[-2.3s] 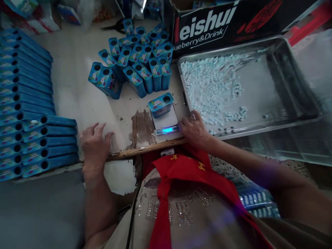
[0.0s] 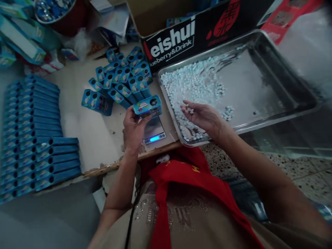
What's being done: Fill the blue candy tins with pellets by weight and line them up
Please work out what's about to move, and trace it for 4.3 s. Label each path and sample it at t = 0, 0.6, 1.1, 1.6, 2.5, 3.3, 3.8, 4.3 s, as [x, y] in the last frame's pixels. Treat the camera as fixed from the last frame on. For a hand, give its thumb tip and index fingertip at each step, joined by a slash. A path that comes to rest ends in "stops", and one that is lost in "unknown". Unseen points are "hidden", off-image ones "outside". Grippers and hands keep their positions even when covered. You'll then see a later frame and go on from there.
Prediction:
blue candy tin: [147, 107] [145, 127] [145, 127] [145, 127] [56, 118] [67, 137] [56, 138] [56, 138]
blue candy tin: [119, 98] [119, 98] [119, 98] [119, 98] [119, 98] [128, 118] [153, 128] [153, 128]
left hand: [153, 114]/[142, 107] [146, 135]/[131, 122] [115, 141]/[107, 135] [133, 138]/[119, 128] [72, 120]/[51, 110] [71, 133]/[69, 133] [21, 150]/[14, 149] [54, 146]/[52, 149]
right hand: [185, 104]/[186, 102] [172, 109]/[170, 106] [170, 105]/[163, 104] [167, 107]/[173, 108] [145, 102]/[141, 101] [130, 118]/[136, 115] unknown

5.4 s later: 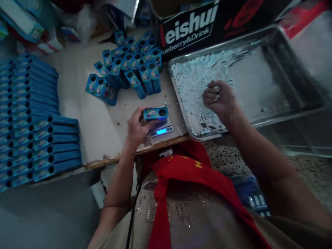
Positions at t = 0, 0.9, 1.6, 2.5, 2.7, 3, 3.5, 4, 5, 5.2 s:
blue candy tin: [156, 116] [202, 94] [156, 116] [157, 117] [157, 117] [157, 117] [157, 117] [155, 117] [37, 100] [58, 118]
blue candy tin: [135, 83] [135, 83] [135, 83] [135, 83] [135, 83] [135, 83] [135, 83] [135, 83] [135, 90] [139, 95]
left hand: [159, 118]/[149, 108] [204, 101]/[202, 90] [160, 123]/[142, 107] [129, 135]/[121, 132] [130, 137]/[124, 133] [139, 137]/[135, 133] [149, 131]/[140, 122] [151, 123]/[144, 115] [48, 86]/[38, 90] [61, 113]/[56, 113]
right hand: [206, 83]/[212, 89] [240, 44]/[236, 61] [197, 93]/[196, 89] [183, 84]/[185, 80] unknown

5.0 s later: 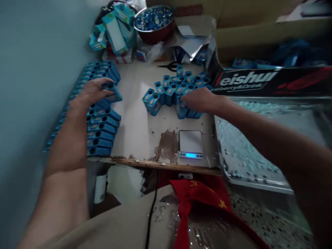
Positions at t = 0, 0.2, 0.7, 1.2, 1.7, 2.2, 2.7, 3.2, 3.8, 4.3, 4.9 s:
blue candy tin: [110, 92] [114, 109] [118, 109] [113, 107] stops
blue candy tin: [182, 107] [183, 112] [196, 137] [200, 137] [200, 137] [200, 137] [212, 125] [211, 128] [199, 130] [113, 86] [115, 107]
blue candy tin: [154, 104] [154, 104] [154, 104] [154, 104] [154, 104] [154, 104] [154, 104] [154, 104] [154, 104] [154, 104] [166, 112]
left hand: [122, 85]/[113, 85] [118, 106]/[114, 104] [118, 107]/[116, 101] [154, 128]/[146, 119] [174, 141]/[166, 131] [194, 146]/[183, 130] [211, 136]/[221, 136] [207, 131]/[208, 123] [202, 136]/[197, 125] [112, 89]/[111, 81] [118, 102]/[117, 98]
right hand: [190, 103]/[187, 105] [189, 107]/[189, 107] [205, 138]/[206, 140] [250, 123]/[254, 130] [236, 97]/[232, 114] [248, 112]/[242, 125] [238, 122]/[218, 128] [226, 131]/[225, 129] [211, 125]/[201, 119] [181, 111]/[175, 103] [174, 112]/[173, 111]

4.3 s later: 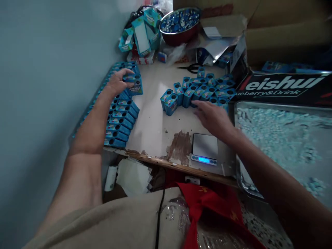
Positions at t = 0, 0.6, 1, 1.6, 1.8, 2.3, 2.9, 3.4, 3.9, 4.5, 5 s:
blue candy tin: [133, 83] [133, 103] [137, 97] stops
blue candy tin: [172, 104] [182, 111] [211, 136] [213, 135] [213, 135] [213, 135] [213, 135] [213, 135] [213, 135] [228, 132] [262, 136]
left hand: [133, 86]/[133, 78] [136, 99]/[135, 95] [147, 96]/[136, 97] unknown
right hand: [198, 112]/[192, 104] [190, 113]/[189, 111] [214, 142]/[214, 138] [310, 187]/[306, 160] [285, 175]/[276, 160] [257, 176]/[250, 165] [253, 171]/[255, 173] [274, 150]/[286, 155] [276, 141]/[282, 150] [295, 114]/[279, 118] [321, 108]/[296, 107]

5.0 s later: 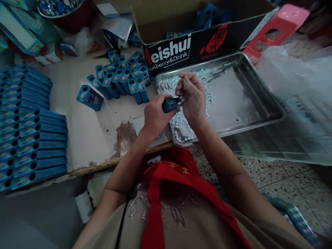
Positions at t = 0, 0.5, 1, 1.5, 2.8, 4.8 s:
blue candy tin: [172, 104] [154, 110] [143, 122] [145, 123] [144, 123] hidden
left hand: [176, 110]/[172, 99] [159, 116]/[151, 105] [146, 129]/[133, 116] [119, 136]/[111, 132] [147, 131]/[135, 117] [73, 118]/[65, 97]
right hand: [179, 71]/[174, 75] [188, 81]/[189, 81] [181, 105]/[184, 105] [183, 123]/[180, 120] [151, 119]/[149, 120] [184, 106]/[181, 102]

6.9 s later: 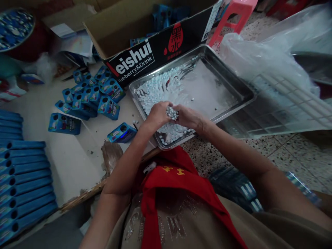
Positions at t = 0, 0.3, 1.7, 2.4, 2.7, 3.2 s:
handful of pale blue pellets: [172, 113] [174, 113] hidden [216, 105] stops
left hand: [167, 117]/[173, 106] [166, 107]/[172, 94] [155, 128]/[158, 121] [158, 127]/[164, 122] [158, 124]/[159, 111] [162, 119]/[163, 110]
right hand: [169, 110]/[168, 111] [171, 99]/[168, 102] [202, 95]/[205, 97] [172, 134]/[169, 127] [171, 119]/[168, 103] [161, 122]/[159, 111]

